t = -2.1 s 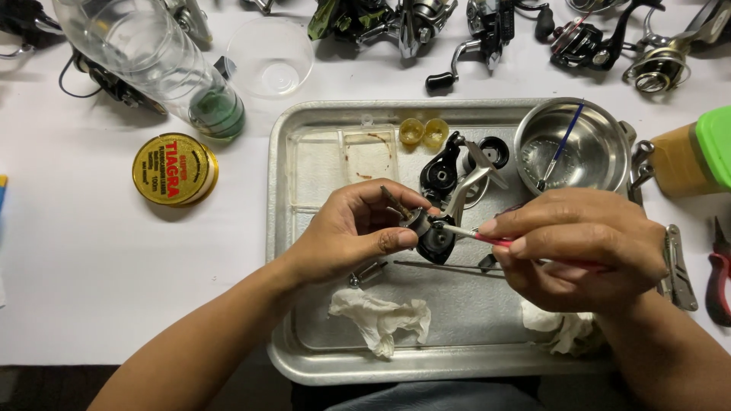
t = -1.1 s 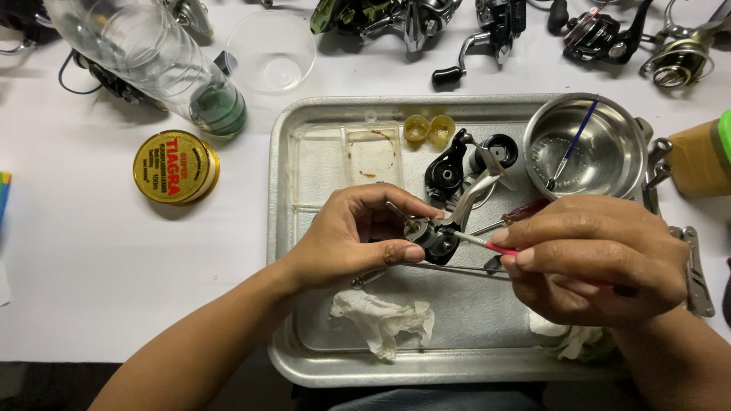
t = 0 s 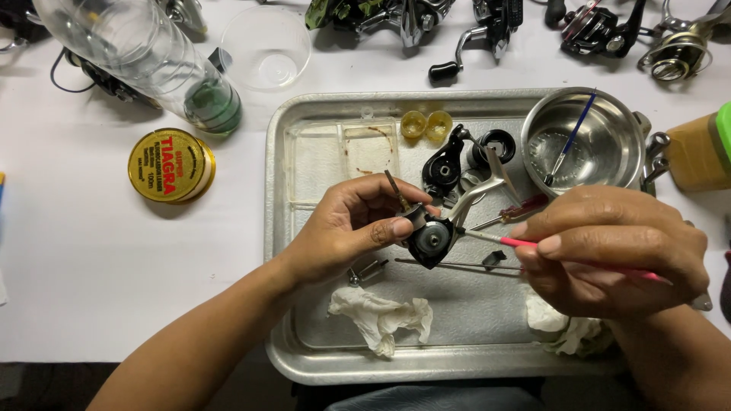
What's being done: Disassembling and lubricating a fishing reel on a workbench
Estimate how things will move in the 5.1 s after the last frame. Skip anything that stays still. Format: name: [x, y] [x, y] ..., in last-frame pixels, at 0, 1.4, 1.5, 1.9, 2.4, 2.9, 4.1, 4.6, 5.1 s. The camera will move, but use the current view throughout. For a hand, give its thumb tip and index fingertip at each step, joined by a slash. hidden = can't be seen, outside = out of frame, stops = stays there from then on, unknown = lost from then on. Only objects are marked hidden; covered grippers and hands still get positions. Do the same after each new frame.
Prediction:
open fishing reel body with silver foot: [433, 234] [437, 239] [438, 240] [436, 238] [434, 236] [432, 225] [387, 172] [382, 168] [370, 159]
red-handled paintbrush: [543, 248] [528, 250] [529, 247] [518, 275] [520, 272] [572, 238] [570, 216] [616, 171] [722, 119]
left hand: [411, 227]/[426, 204] [419, 240]/[428, 212] [419, 241]/[428, 213] [417, 237]/[427, 210] [413, 226]/[424, 207] [409, 217]/[415, 200] [353, 169]/[357, 153] [348, 167]/[352, 151] [337, 158]/[339, 141]
right hand: [521, 251]/[555, 243] [490, 238]/[516, 237] [494, 236]/[518, 233] [479, 262]/[503, 263] [489, 261]/[514, 262] [538, 228]/[578, 226] [538, 200]/[581, 202] [593, 159]/[613, 162] [683, 123]/[723, 93]

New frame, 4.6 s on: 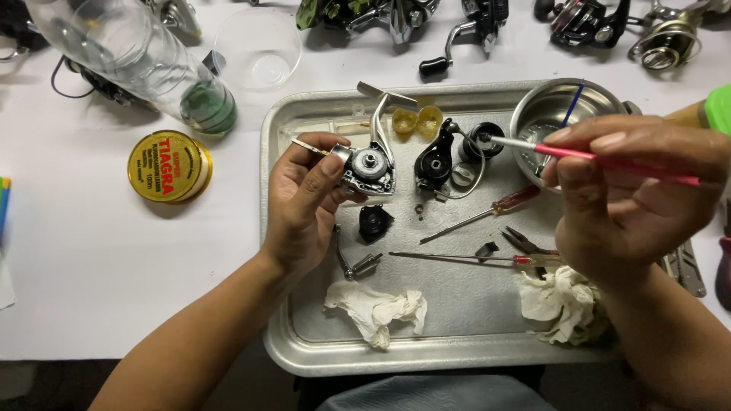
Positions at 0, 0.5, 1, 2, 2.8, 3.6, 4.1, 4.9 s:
open fishing reel body with silver foot: [370, 163] [357, 154] [364, 156] [315, 134] [332, 138] [339, 141] [380, 164] [371, 156]
red-handled paintbrush: [583, 156] [647, 106] [638, 111] [401, 79] [373, 109] [372, 108] [388, 113] [388, 113]
left hand: [335, 162]/[341, 147] [325, 154]/[328, 137] [335, 159]/[337, 139] [278, 148]/[275, 125] [289, 139]/[297, 118] [298, 141]/[308, 122] [348, 175]/[350, 148] [340, 167]/[336, 146]
right hand: [570, 147]/[592, 150] [653, 109]/[694, 79] [642, 104]/[664, 86] [392, 90]/[380, 72] [381, 124]/[382, 107] [384, 119]/[402, 106] [435, 116]/[434, 95] [546, 130]/[554, 129]

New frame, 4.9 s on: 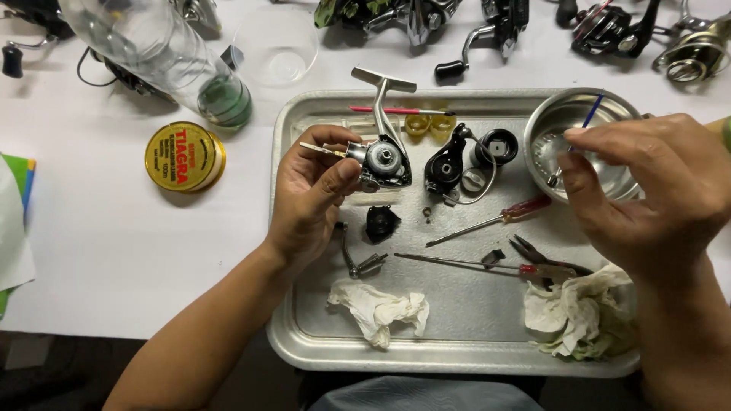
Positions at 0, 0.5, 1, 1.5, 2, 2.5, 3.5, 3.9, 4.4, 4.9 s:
open fishing reel body with silver foot: [385, 156] [389, 164] [364, 129] [369, 233] [415, 299] [442, 309] [428, 285] stops
metal reel crank handle with dark knob: [347, 258] [347, 258] [347, 258] [347, 258] [347, 258] [347, 258] [347, 258] [352, 260] [360, 269] [484, 214]
screwdriver with translucent dark red handle: [496, 219] [496, 219] [496, 219] [496, 219] [469, 226] [475, 225] [471, 219] [473, 219] [510, 227] hidden
long thin screwdriver with red handle: [475, 264] [475, 264] [475, 264] [475, 264] [469, 248] [487, 252] [491, 251] [488, 253] [527, 267] hidden
left hand: [354, 167]/[351, 144] [363, 172]/[358, 151] [326, 145]/[322, 124] [345, 255]/[336, 227] [397, 321]/[393, 293] [427, 320]/[430, 297] [367, 268]/[364, 251] [376, 286]/[361, 275] [362, 267]/[361, 254] [464, 179]/[477, 184]
right hand: [566, 140]/[574, 139] [556, 142]/[562, 142] [548, 144]/[553, 149] [479, 257]/[490, 249] [497, 250]/[506, 252] [505, 264]/[508, 246] [500, 270]/[489, 233] [502, 272]/[492, 240] [542, 266]/[535, 234] [502, 233]/[488, 213]

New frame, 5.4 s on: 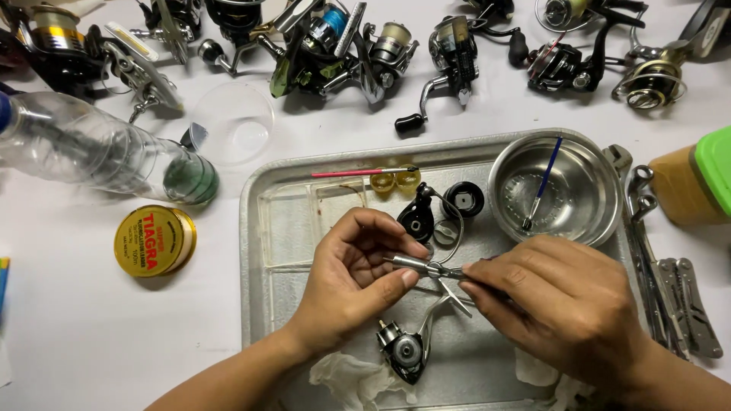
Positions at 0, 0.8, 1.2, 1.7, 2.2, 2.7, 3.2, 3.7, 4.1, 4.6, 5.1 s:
metal reel crank handle with dark knob: [451, 273] [463, 281] [467, 281] [467, 288] [451, 286] [454, 286] [456, 271] [451, 268] [451, 273] [451, 288] [462, 304]
left hand: [416, 277]/[398, 236] [431, 284]/[416, 257] [433, 283]/[425, 259] [443, 308]/[429, 283] [441, 311]/[421, 279] [444, 313]/[426, 282] [425, 276]/[414, 258] [418, 270]/[407, 248] [413, 268]/[406, 251] [411, 270]/[406, 252] [423, 285]/[413, 265]
right hand: [460, 283]/[468, 270] [469, 294]/[491, 294] [472, 297]/[495, 303] [469, 306]/[503, 313] [461, 297]/[491, 302] [464, 301]/[497, 314] [461, 286]/[487, 297] [458, 284]/[484, 287] [456, 289]/[479, 282] [535, 274]/[533, 252] [528, 186]/[549, 162]

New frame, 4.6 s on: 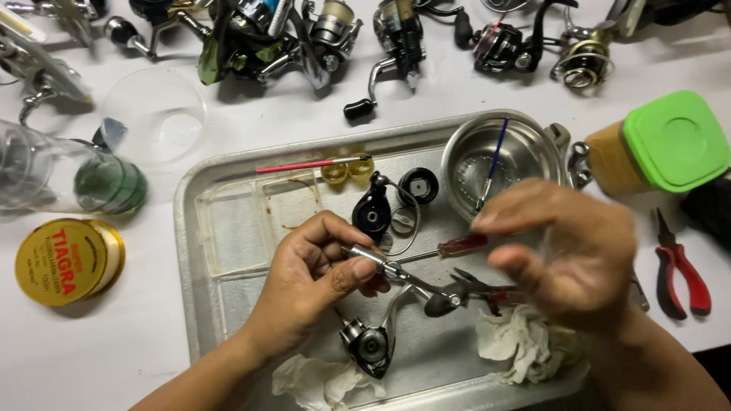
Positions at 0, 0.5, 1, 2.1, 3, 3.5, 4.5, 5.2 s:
metal reel crank handle with dark knob: [411, 280] [424, 295] [418, 289] [412, 285] [398, 320] [392, 323] [393, 324] [394, 318]
blue-handled paintbrush: [493, 164] [487, 175] [505, 130] [488, 149] [473, 154] [464, 157] stops
left hand: [369, 266]/[363, 247] [382, 281]/[372, 260] [380, 276]/[372, 256] [378, 260]/[370, 246] [380, 291]/[376, 268] [373, 289]/[379, 266] [373, 286]/[364, 270] [373, 281]/[369, 263]
right hand: [492, 260]/[488, 237] [479, 169]/[498, 144] [498, 141]/[514, 99] [493, 147]/[505, 136] [341, 164]/[348, 161] [299, 155]/[322, 151] [317, 161]/[325, 143] [312, 160]/[326, 151]

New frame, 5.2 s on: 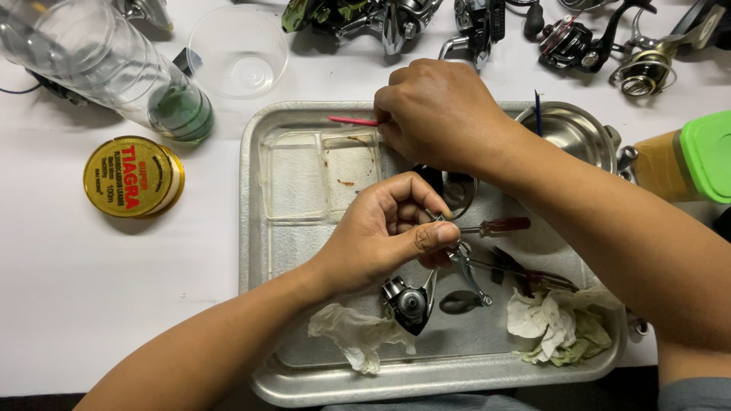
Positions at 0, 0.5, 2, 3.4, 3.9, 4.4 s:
red-handled paintbrush: [375, 122] [645, 130] [579, 272] [582, 270] [594, 263] [452, 56]
metal reel crank handle with dark knob: [466, 269] [467, 265] [471, 271] [472, 270] [471, 271] [466, 300]
left hand: [453, 231]/[444, 218] [455, 228]/[450, 214] [461, 238]/[450, 220] [463, 240]/[453, 222] [462, 243]/[453, 222] [469, 279]/[462, 254]
right hand: [386, 121]/[398, 115] [622, 134]/[620, 135] [540, 273]/[550, 253] [536, 255]/[565, 247] [551, 263]/[560, 246] [436, 92]/[450, 77]

